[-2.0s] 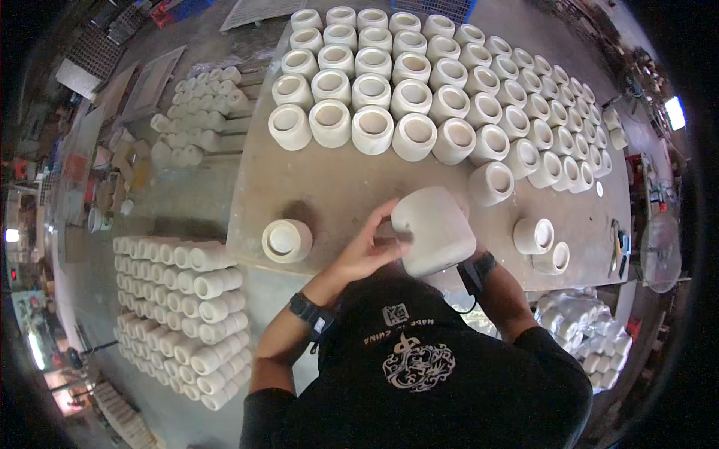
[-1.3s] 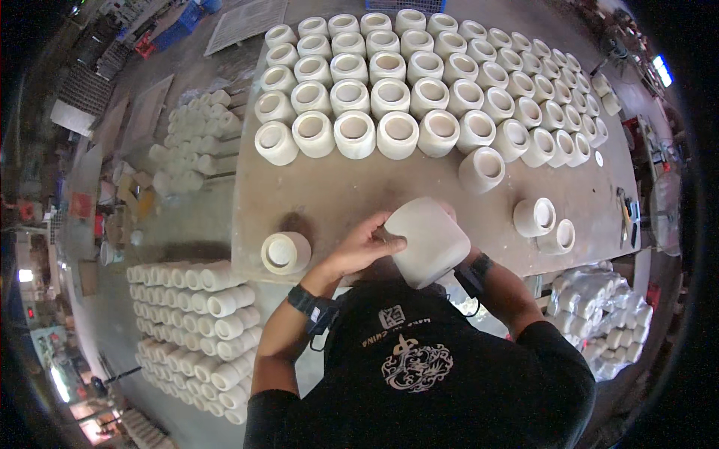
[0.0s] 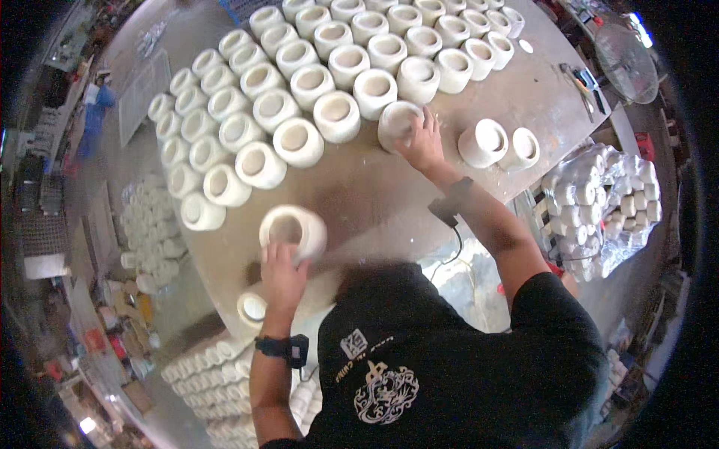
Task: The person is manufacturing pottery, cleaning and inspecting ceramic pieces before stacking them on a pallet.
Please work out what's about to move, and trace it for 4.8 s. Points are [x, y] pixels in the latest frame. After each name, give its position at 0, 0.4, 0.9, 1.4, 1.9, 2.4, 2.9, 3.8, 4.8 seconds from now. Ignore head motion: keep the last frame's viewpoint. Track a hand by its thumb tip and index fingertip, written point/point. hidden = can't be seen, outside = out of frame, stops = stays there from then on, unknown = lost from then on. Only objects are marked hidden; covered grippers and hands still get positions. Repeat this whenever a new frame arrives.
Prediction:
white ceramic pot: [293, 235] [294, 270] stops
white ceramic pot with grey-brown patch: [401, 126] [399, 129] [378, 195] [349, 238] [346, 254] [337, 263] [344, 266] [378, 353] [488, 375]
left hand: [305, 261]/[294, 251] [300, 297]/[294, 288] [314, 270]/[296, 251] [357, 278]/[304, 229] [367, 297]/[302, 245] [340, 278]/[298, 245] [338, 295]/[300, 235] [360, 344]/[375, 297] [499, 353]/[503, 341]
right hand: [397, 140]/[413, 116] [400, 149]/[408, 133] [409, 185]/[381, 182] [393, 213]/[360, 204] [391, 245]/[346, 206] [387, 280]/[335, 196] [382, 295]/[362, 190] [384, 376]/[425, 306] [485, 379]/[490, 351]

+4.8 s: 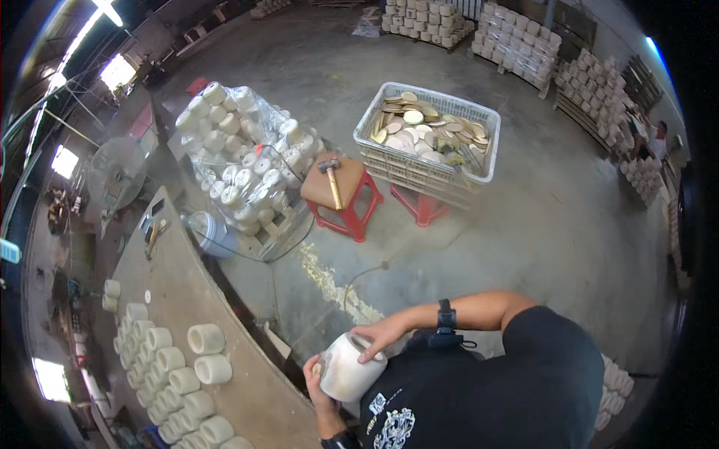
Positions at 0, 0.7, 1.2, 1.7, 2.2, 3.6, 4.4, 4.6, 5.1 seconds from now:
white ceramic pot with grey-brown patch: [352, 366] [286, 284] [207, 313] [143, 300] [142, 302] [195, 319] [187, 304] stops
flat metal scraper blade: hidden [163, 229] [163, 229] [163, 229] [177, 227] [169, 322] [156, 306] stops
left hand: [317, 372]/[318, 354] [263, 280]/[268, 272] [205, 316]/[195, 325] [135, 308]/[146, 312] [128, 309]/[156, 320] [191, 303]/[214, 354] [184, 284]/[208, 338] [186, 282]/[205, 336] [179, 284]/[209, 337]
right hand: [362, 361]/[351, 338] [289, 271]/[299, 261] [205, 303]/[208, 292] [187, 239]/[185, 230] [189, 227]/[187, 216] [165, 300]/[172, 326] [159, 290]/[164, 309] stops

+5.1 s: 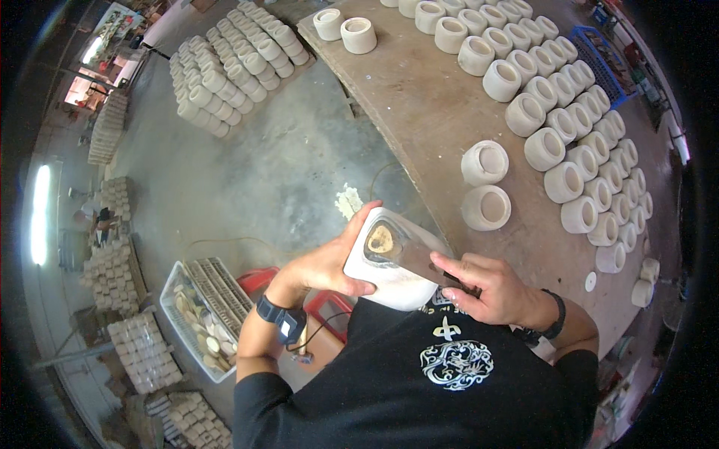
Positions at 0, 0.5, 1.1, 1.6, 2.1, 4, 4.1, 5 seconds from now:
white ceramic pot with grey-brown patch: [394, 259] [390, 257] [379, 261] [375, 269] [363, 267] [357, 258] [358, 258] [377, 266]
flat metal scraper blade: [425, 263] [413, 258] [389, 263] [362, 253] [360, 277] [370, 250] [370, 249] [357, 235]
left hand: [375, 295]/[379, 204] [368, 293]/[372, 201] [357, 296]/[358, 208] [356, 302]/[354, 212] [342, 297]/[338, 224] [340, 285]/[334, 214] [341, 285]/[334, 214] [362, 298]/[353, 216]
right hand: [449, 296]/[435, 256] [440, 291]/[426, 250] [426, 292]/[408, 251] [417, 270]/[395, 229] [416, 294]/[390, 258] [423, 276]/[396, 239] [423, 276]/[396, 239] [416, 262]/[392, 216]

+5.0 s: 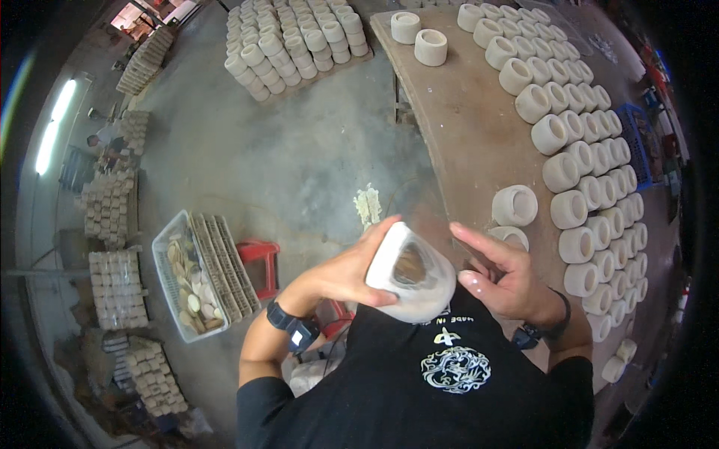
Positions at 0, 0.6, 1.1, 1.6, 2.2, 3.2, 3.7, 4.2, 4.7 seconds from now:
flat metal scraper blade: [443, 240] [419, 272] [420, 271] [428, 284] [428, 270] [415, 255] [436, 280] [443, 282] [429, 265]
left hand: [388, 301]/[401, 219] [379, 292]/[383, 218] [381, 300]/[392, 223] [379, 292]/[385, 221] [379, 291]/[388, 220] [383, 305]/[398, 222] [382, 301]/[397, 221] [385, 298]/[399, 218] [391, 303]/[409, 222]
right hand: [462, 280]/[453, 231] [443, 304]/[429, 263] [442, 303]/[430, 261] [448, 313]/[436, 273] [447, 302]/[437, 261] [443, 296]/[433, 253] [458, 312]/[448, 269] [461, 313]/[452, 273] [454, 300]/[444, 258]

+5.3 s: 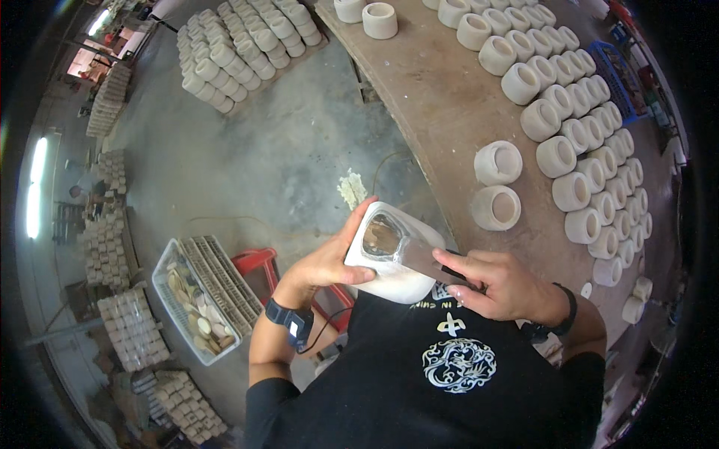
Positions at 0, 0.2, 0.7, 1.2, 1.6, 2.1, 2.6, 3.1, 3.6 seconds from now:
white ceramic pot with grey-brown patch: [394, 253] [395, 252] [394, 252] [394, 255] [403, 265] [388, 229] [417, 232] [421, 228] [412, 224]
flat metal scraper blade: [431, 262] [429, 263] [423, 262] [413, 266] [385, 259] [452, 234] [470, 227] [486, 208] [541, 267]
left hand: [373, 278]/[376, 199] [374, 276]/[375, 199] [374, 278]/[374, 201] [376, 284]/[379, 204] [382, 292]/[393, 208] [367, 263]/[362, 185] [413, 248]/[393, 194] [396, 206]/[402, 190] [373, 198]/[400, 199]
right hand: [457, 293]/[439, 253] [458, 294]/[441, 253] [454, 291]/[436, 250] [444, 291]/[426, 251] [427, 282]/[408, 240] [459, 235]/[448, 216] [433, 242]/[438, 224] [453, 236]/[449, 230] [527, 265]/[533, 259]

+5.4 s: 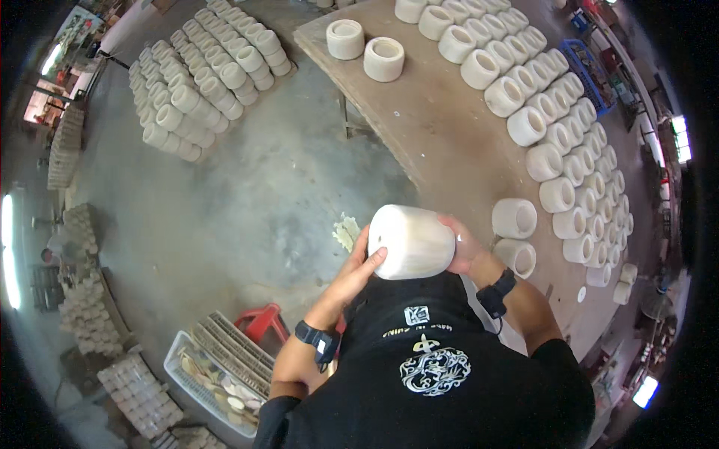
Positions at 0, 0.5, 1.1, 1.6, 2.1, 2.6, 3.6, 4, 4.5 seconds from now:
white ceramic pot with grey-brown patch: [411, 241] [381, 159] [410, 89] [410, 101] [468, 207] [479, 246] [485, 235] stops
white ceramic pot: [513, 218] [513, 218] [513, 218] [513, 218] [513, 218] [513, 218] [513, 218] [511, 215] [513, 190]
left hand: [386, 249]/[381, 228] [340, 212]/[331, 188] [289, 124]/[283, 118] [312, 92]/[314, 87] [320, 122]/[323, 116] [341, 136]/[339, 129] [335, 155]/[331, 152] [315, 170]/[313, 174] [295, 185]/[294, 191]
right hand: [442, 215]/[415, 219] [413, 136]/[382, 148] [397, 101]/[415, 70] [415, 98]/[432, 103] [466, 214]/[470, 215] [485, 262]/[491, 254] [495, 265]/[513, 244] [498, 258]/[513, 240] [498, 228]/[513, 214]

